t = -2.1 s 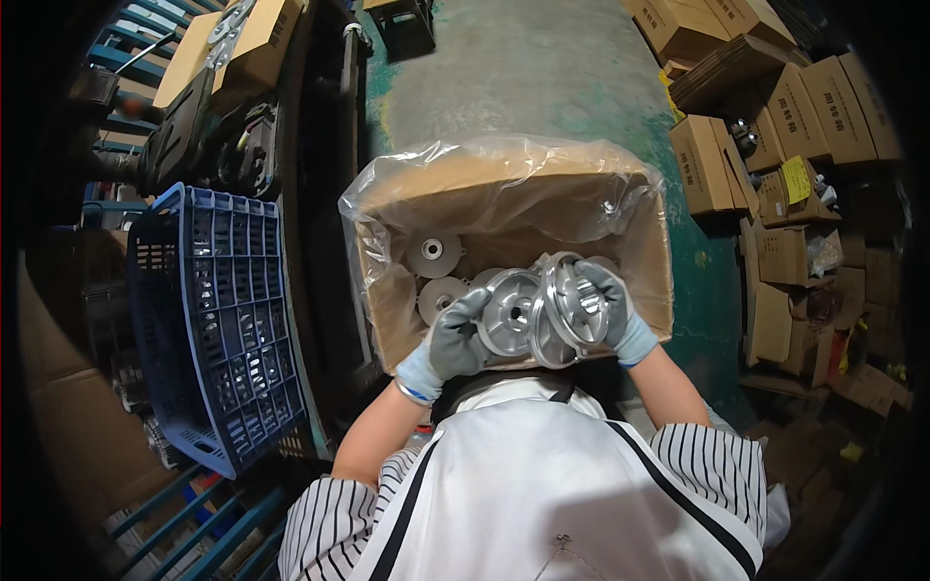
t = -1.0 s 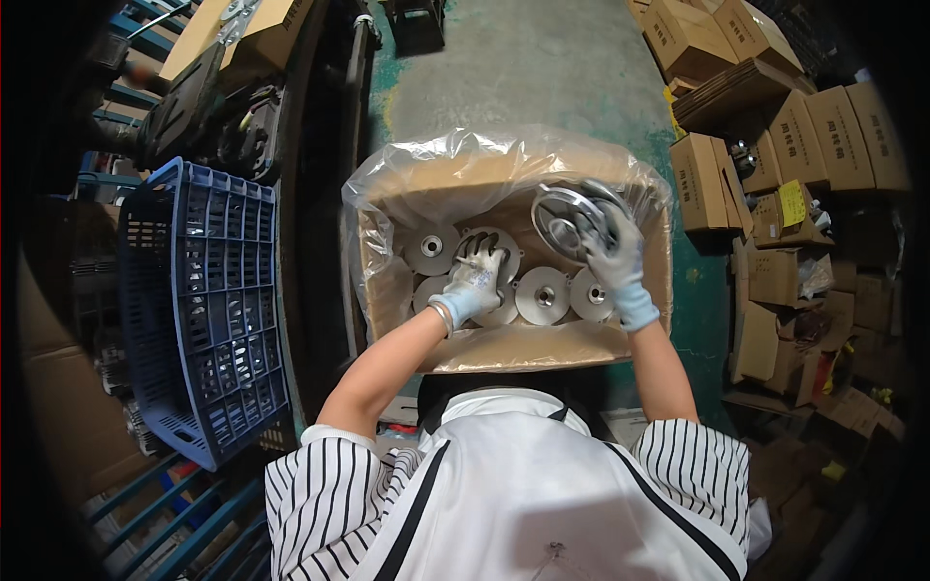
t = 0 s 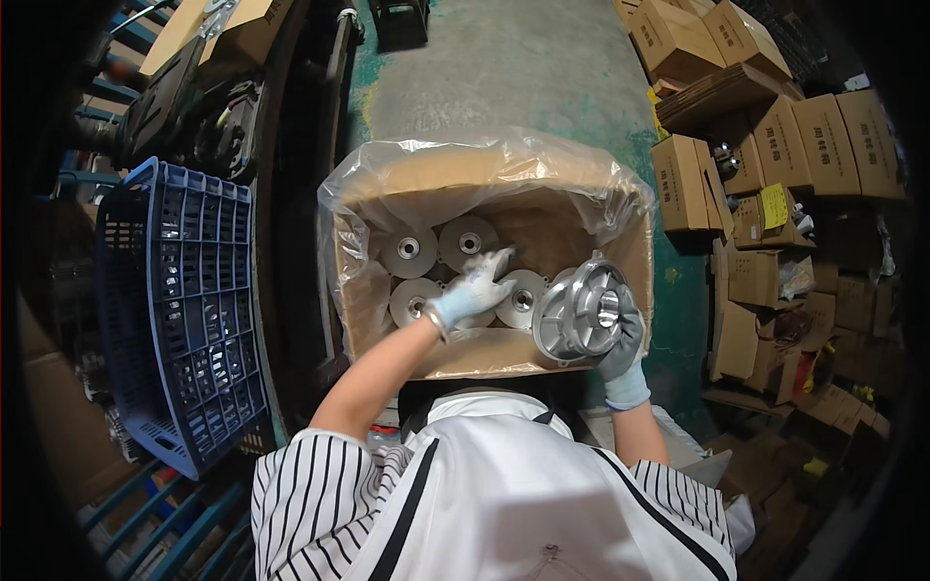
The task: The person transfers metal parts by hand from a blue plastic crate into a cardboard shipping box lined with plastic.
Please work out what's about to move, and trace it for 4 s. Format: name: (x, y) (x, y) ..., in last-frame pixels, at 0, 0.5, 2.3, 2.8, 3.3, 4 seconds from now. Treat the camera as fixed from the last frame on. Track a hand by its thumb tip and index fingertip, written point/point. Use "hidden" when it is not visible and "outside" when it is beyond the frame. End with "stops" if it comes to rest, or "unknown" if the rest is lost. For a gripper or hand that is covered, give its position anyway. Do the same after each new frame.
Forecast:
round silver metal end cover: (570, 321) (516, 312) (533, 243) stops
round silver metal end cover: (596, 305) (577, 274) (508, 297) (567, 257) (571, 249) (568, 244)
left hand: (514, 287)/(510, 249) (499, 288)/(525, 280) (496, 274)/(522, 276) (481, 210)/(481, 207) (495, 289)/(488, 245) (541, 196)/(526, 151)
right hand: (624, 295)/(599, 280) (625, 275)/(598, 250) (531, 316)/(516, 281) (562, 287)/(570, 255) (571, 270)/(581, 232) (568, 272)/(573, 255)

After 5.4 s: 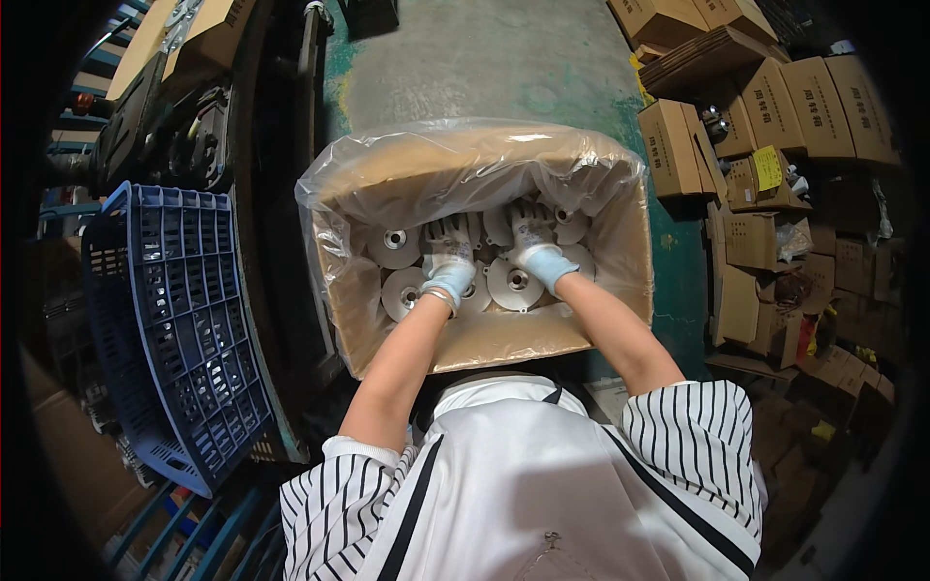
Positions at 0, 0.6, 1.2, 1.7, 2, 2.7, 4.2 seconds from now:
left hand: (462, 259)/(448, 212) (522, 261)/(514, 207) (526, 258)/(522, 206) (347, 193)/(323, 154) (270, 324)/(259, 311) (206, 472)/(181, 479) (207, 469)/(190, 464)
right hand: (495, 255)/(510, 201) (549, 254)/(568, 202) (543, 247)/(564, 204) (659, 181)/(667, 157) (684, 228)/(690, 208) (144, 335)/(125, 308) (189, 364)/(183, 367)

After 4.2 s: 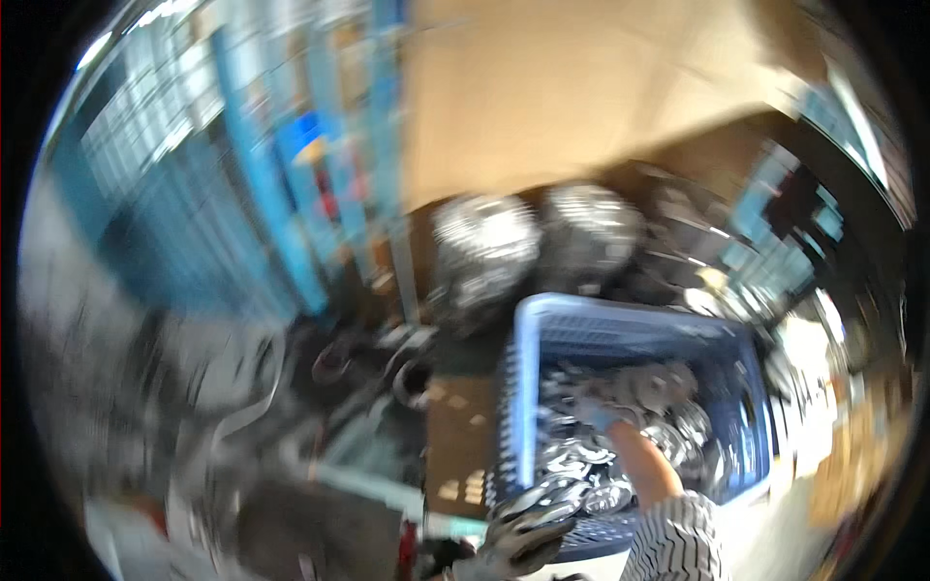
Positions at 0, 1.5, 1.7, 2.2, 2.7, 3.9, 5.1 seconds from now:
left hand: (560, 543)/(577, 521) outside/(611, 576) outside outside outside outside outside
right hand: (577, 405)/(571, 384) outside outside unknown

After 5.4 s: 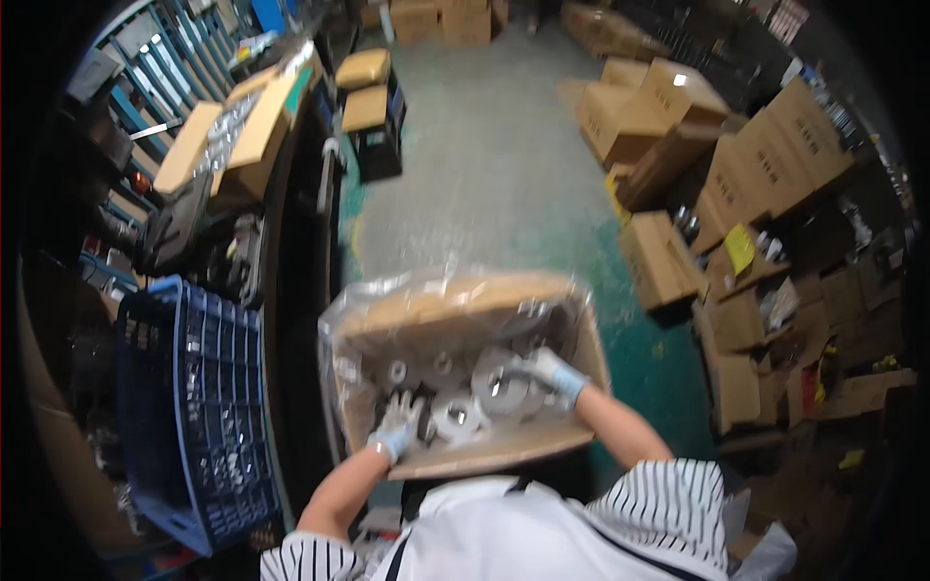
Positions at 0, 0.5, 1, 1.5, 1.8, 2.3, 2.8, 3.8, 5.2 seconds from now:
round silver metal end cover: (501, 397) (503, 399) (502, 406) (467, 417) (457, 397) (461, 409) (462, 412) (467, 411) (459, 413)
round silver metal end cover: (517, 388) (509, 386) (500, 383) (461, 395) (468, 387) (506, 405) stops
round silver metal end cover: (503, 383) (504, 377) (509, 375) (469, 385) (476, 378) (520, 367) (517, 367) (523, 363) (549, 392)
left hand: (430, 442)/(426, 397) (446, 428)/(422, 387) (445, 421)/(418, 390) (440, 434)/(418, 394) (429, 438)/(416, 391) (464, 441)/(487, 395) (447, 435)/(476, 387) (487, 436)/(475, 380) (527, 434)/(507, 380)
right hand: (517, 366)/(523, 375) (525, 363)/(514, 364) (532, 367)/(517, 366) (487, 378)/(473, 379) (494, 387)/(485, 382) (541, 364)/(528, 361) (531, 364)/(531, 364) (537, 359)/(541, 344) (539, 422)/(549, 361)

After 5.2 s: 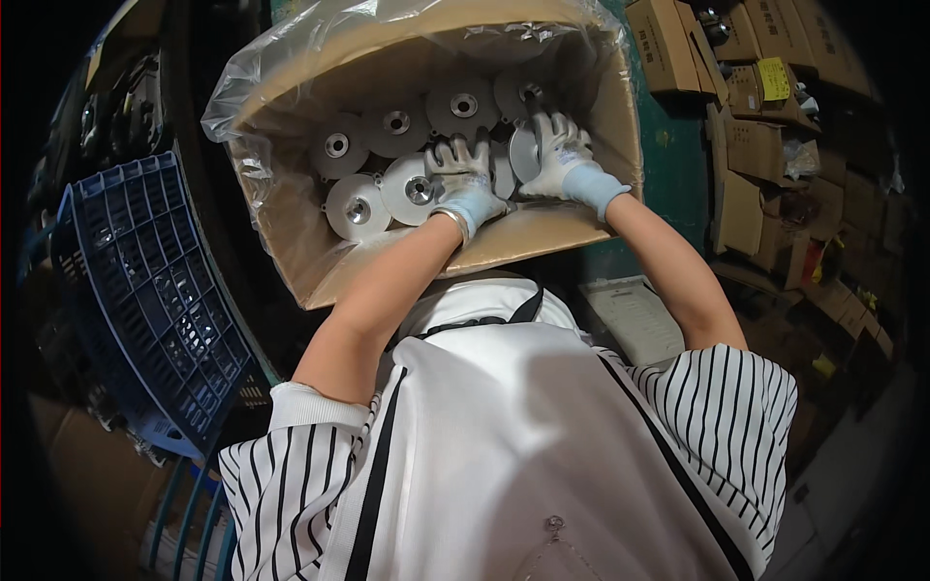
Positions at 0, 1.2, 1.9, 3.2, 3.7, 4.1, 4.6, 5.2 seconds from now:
round silver metal end cover: (480, 171) (482, 166) (482, 168) (480, 169) (490, 178) (333, 334) hidden hidden
left hand: (513, 208)/(481, 136) (515, 207)/(488, 136) (512, 208)/(495, 135) (505, 204)/(494, 130) (501, 202)/(479, 129) (412, 160)/(381, 112) (131, 391)/(103, 390) (165, 284)/(121, 264)
right hand: (528, 192)/(539, 111) (523, 194)/(548, 116) (534, 196)/(543, 117) (525, 180)/(540, 130) (523, 174)/(527, 129) (462, 201)/(480, 118) (251, 200)/(245, 121) (112, 199)/(100, 161)

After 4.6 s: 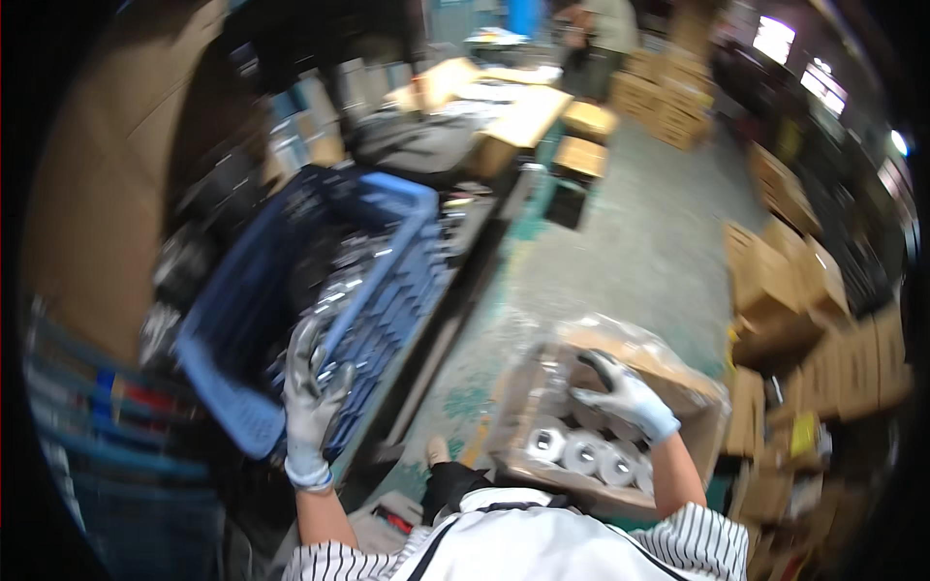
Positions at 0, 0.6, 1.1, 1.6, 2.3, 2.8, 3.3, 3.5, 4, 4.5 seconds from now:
round silver metal end cover: hidden hidden hidden hidden (524, 383) (658, 566) (641, 499) (616, 461) (569, 423) (593, 423)
pair of round silver metal end covers: hidden hidden hidden hidden (484, 274) (604, 480) (606, 488) (565, 455) (529, 435) (480, 406)
left hand: (334, 372)/(307, 328) (350, 339)/(337, 279) (365, 332)/(352, 286) (365, 306)/(368, 269) (515, 338)/(548, 316) (618, 456)/(655, 454) (604, 489)/(618, 463) (566, 445)/(575, 430) (533, 424)/(542, 420) (452, 393)/(473, 384)
right hand: (576, 399)/(584, 357) (392, 245)/(411, 212) (427, 237)/(436, 239) (344, 218)/(351, 205) (560, 404)/(569, 365) outside/(670, 547) (663, 501)/(695, 471) (633, 451)/(667, 432) (542, 458)/(573, 408) (575, 452)/(592, 414)

